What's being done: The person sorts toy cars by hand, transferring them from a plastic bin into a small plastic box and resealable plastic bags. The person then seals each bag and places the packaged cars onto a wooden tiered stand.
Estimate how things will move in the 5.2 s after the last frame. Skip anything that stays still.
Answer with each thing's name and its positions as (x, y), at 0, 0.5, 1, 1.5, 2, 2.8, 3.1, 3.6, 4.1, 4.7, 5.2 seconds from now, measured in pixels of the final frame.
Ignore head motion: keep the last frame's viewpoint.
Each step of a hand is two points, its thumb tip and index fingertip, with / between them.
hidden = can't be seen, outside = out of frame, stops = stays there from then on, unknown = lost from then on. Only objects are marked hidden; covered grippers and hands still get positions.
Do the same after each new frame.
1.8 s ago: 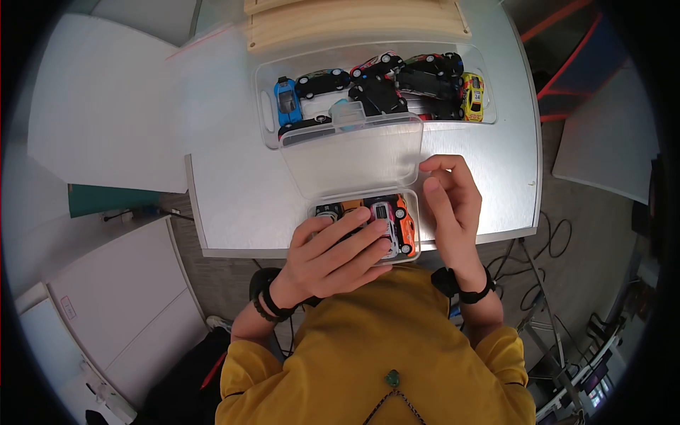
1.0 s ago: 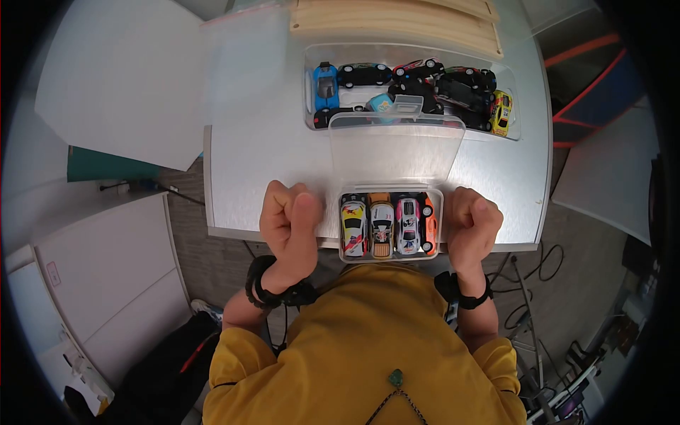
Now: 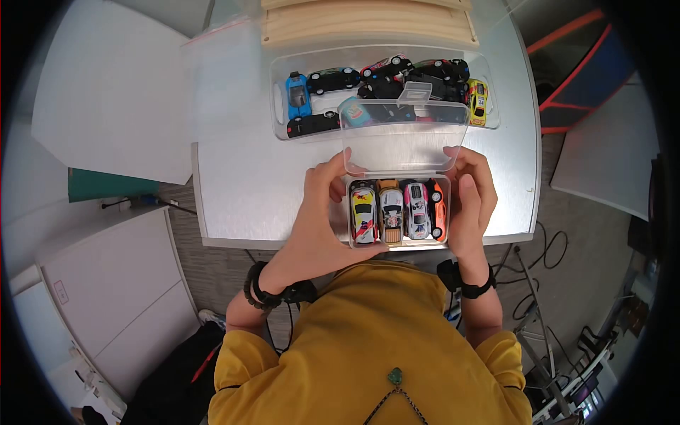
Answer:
small clear plastic box with hinged lid: (397, 211) (398, 212) (395, 213) (389, 213) (386, 212) (389, 213) (391, 213) (390, 212) (391, 213) (394, 214) (441, 211)
left hand: (378, 247)/(345, 149) (380, 251)/(335, 146) (381, 257)/(337, 143) (379, 256)/(334, 143) (374, 257)/(330, 145) (372, 253)/(357, 199) (384, 263)/(382, 221) (383, 248)/(383, 220) (376, 242)/(395, 210) (384, 245)/(359, 154) (386, 243)/(379, 168)
right hand: (465, 172)/(447, 153) (471, 182)/(448, 145) (466, 181)/(452, 141) (467, 180)/(453, 141) (459, 179)/(446, 139) (445, 255)/(428, 173) (396, 259)/(410, 179) (398, 246)/(407, 183) (404, 242)/(407, 183) (398, 246)/(421, 171) (446, 239)/(462, 183)

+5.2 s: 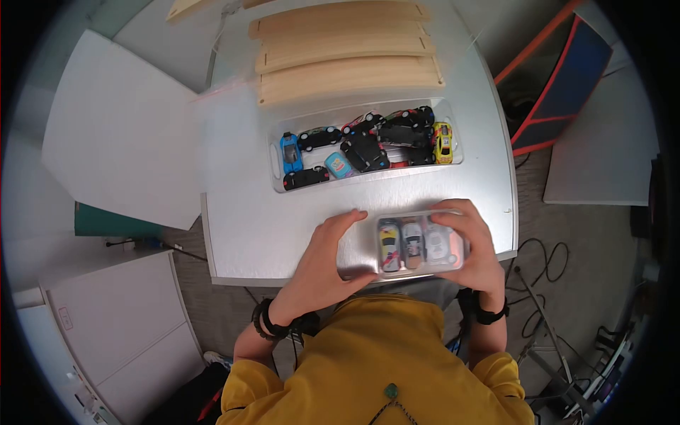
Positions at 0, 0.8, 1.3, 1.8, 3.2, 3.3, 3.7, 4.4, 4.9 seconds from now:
small clear plastic box with hinged lid: (419, 243) (492, 129) (480, 123) stops
clear resealable plastic bag: hidden hidden hidden hidden (220, 102) (221, 104) (197, 151) (415, 316) (435, 259)
left hand: (373, 277)/(360, 212) (375, 270)/(377, 248) (375, 268)/(376, 248) (374, 264)/(378, 244) (199, 129)/(193, 127) (194, 130)/(191, 128) (154, 162)/(152, 161) (368, 289)/(383, 290) (414, 245)/(450, 236)
right hand: (427, 268)/(434, 217) (489, 167)/(503, 106) (489, 163)/(508, 103) (393, 378)/(457, 304) (388, 362)/(367, 356) (377, 336)/(351, 331) (380, 291)/(369, 267) (441, 297)/(443, 286) (451, 254)/(457, 246)

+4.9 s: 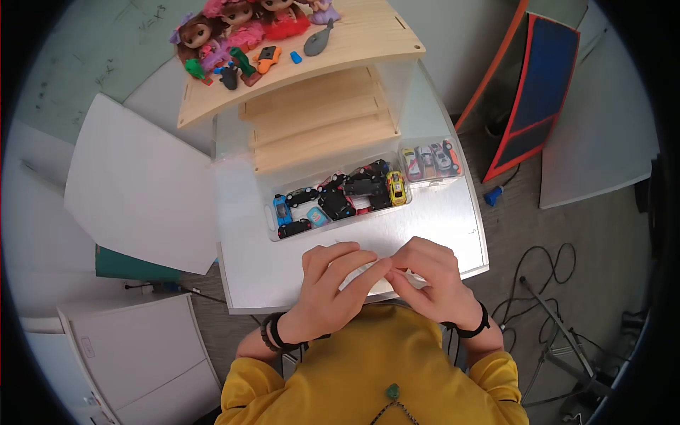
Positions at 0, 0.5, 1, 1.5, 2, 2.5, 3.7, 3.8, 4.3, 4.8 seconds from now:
clear resealable plastic bag: (377, 278) (367, 276) (347, 274) (358, 282) (361, 284) (363, 283) (363, 293) (363, 291) (365, 292) (366, 303)
left hand: (366, 270)/(384, 261) (354, 273)/(363, 267) (337, 279)/(341, 275) (344, 282)/(351, 277) (351, 279)/(353, 275) (349, 281)/(356, 272) (357, 314)/(364, 309) (356, 313)/(363, 309) (354, 312)/(365, 301) (353, 321)/(354, 320)
right hand: (390, 274)/(391, 268) (375, 276)/(377, 269) (357, 279)/(357, 269) (367, 282)/(368, 276) (372, 286)/(369, 274) (366, 284)/(368, 272) (367, 324)/(395, 314) (368, 322)/(394, 314) (371, 313)/(392, 310) (372, 315)/(389, 315)

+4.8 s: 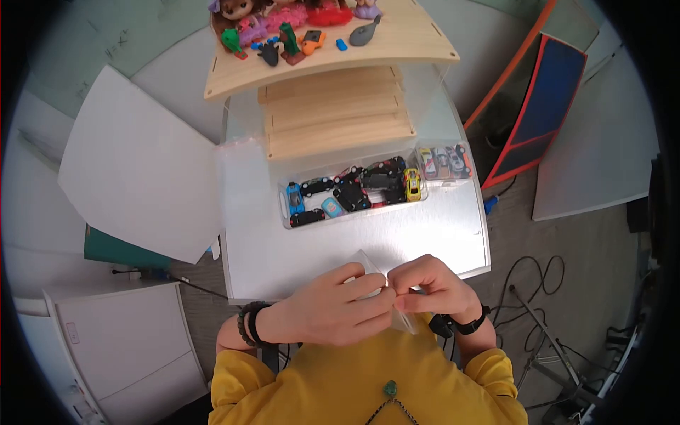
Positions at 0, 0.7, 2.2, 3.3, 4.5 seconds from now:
clear resealable plastic bag: (388, 293) (386, 304) (398, 281) (385, 279) (411, 265)
left hand: (374, 311)/(376, 310) (359, 325)/(371, 322) (393, 321)/(404, 311) (380, 326)/(397, 305) (384, 300)/(401, 277)
right hand: (394, 304)/(409, 306) (407, 292)/(420, 294) (403, 349)/(384, 239) (402, 305)/(377, 237) (383, 311)/(359, 246)

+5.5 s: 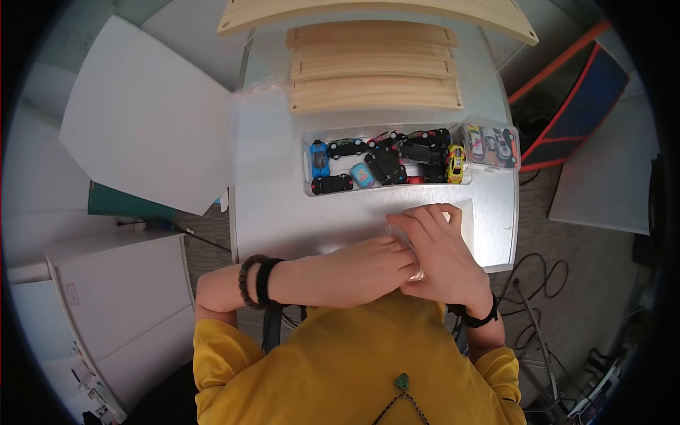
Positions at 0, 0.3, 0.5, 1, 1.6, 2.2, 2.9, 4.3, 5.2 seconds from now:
clear resealable plastic bag: (438, 239) (446, 228) (449, 230) (451, 231) (448, 229) (443, 227) (443, 226) (456, 232) (461, 228)
blue-grey toy car: (346, 148) (346, 148) (358, 147) (355, 152) (386, 229) (386, 225) hidden (461, 223) (476, 216)
left hand: (391, 282)/(409, 272) (341, 162)/(349, 141) (342, 161)/(351, 143) (343, 164)/(350, 143) (376, 241)/(391, 221) (379, 242)/(401, 231) (396, 252)/(406, 241) (424, 256)/(451, 242) (437, 248)/(465, 230)
right hand: (407, 279)/(393, 219) (409, 265)/(407, 202) (408, 268)/(410, 200) (408, 268)/(412, 199) (406, 266)/(407, 197) (402, 262)/(401, 195) (403, 267)/(403, 198) (495, 235)/(499, 217) (501, 238)/(502, 219)

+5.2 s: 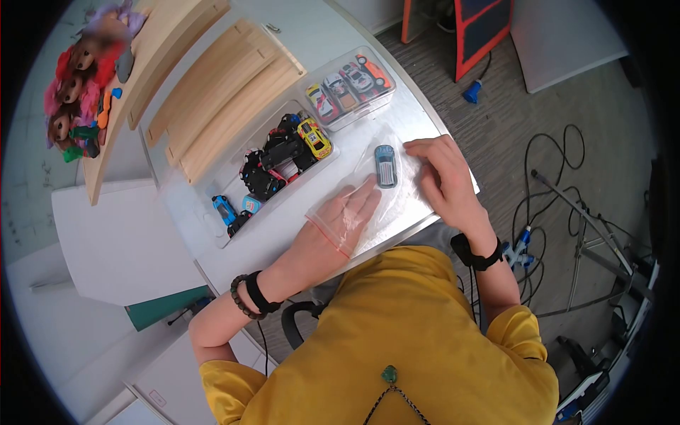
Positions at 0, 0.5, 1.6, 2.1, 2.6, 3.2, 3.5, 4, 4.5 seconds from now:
blue-grey toy car: (386, 166) (390, 157) (399, 151) (394, 154) (385, 161) stops
red patterned toy car: (251, 163) (251, 163) (251, 163) (251, 163) (251, 163) (237, 184) (228, 198) (289, 245) (287, 248)
left hand: (359, 225)/(374, 191) (364, 217)/(389, 185) (382, 215)/(404, 186) (334, 241)/(352, 222) (228, 196)/(223, 178) (252, 174)/(253, 163) (220, 218)/(214, 201) (288, 265)/(283, 263) (290, 271)/(277, 253)
right hand: (430, 172)/(413, 152) (432, 170)/(417, 148) (422, 171)/(404, 147) (408, 170)/(391, 151) (393, 179)/(384, 154) (390, 181)/(382, 154) (389, 181)/(381, 154) (389, 179)/(383, 151) (391, 176)/(384, 150)

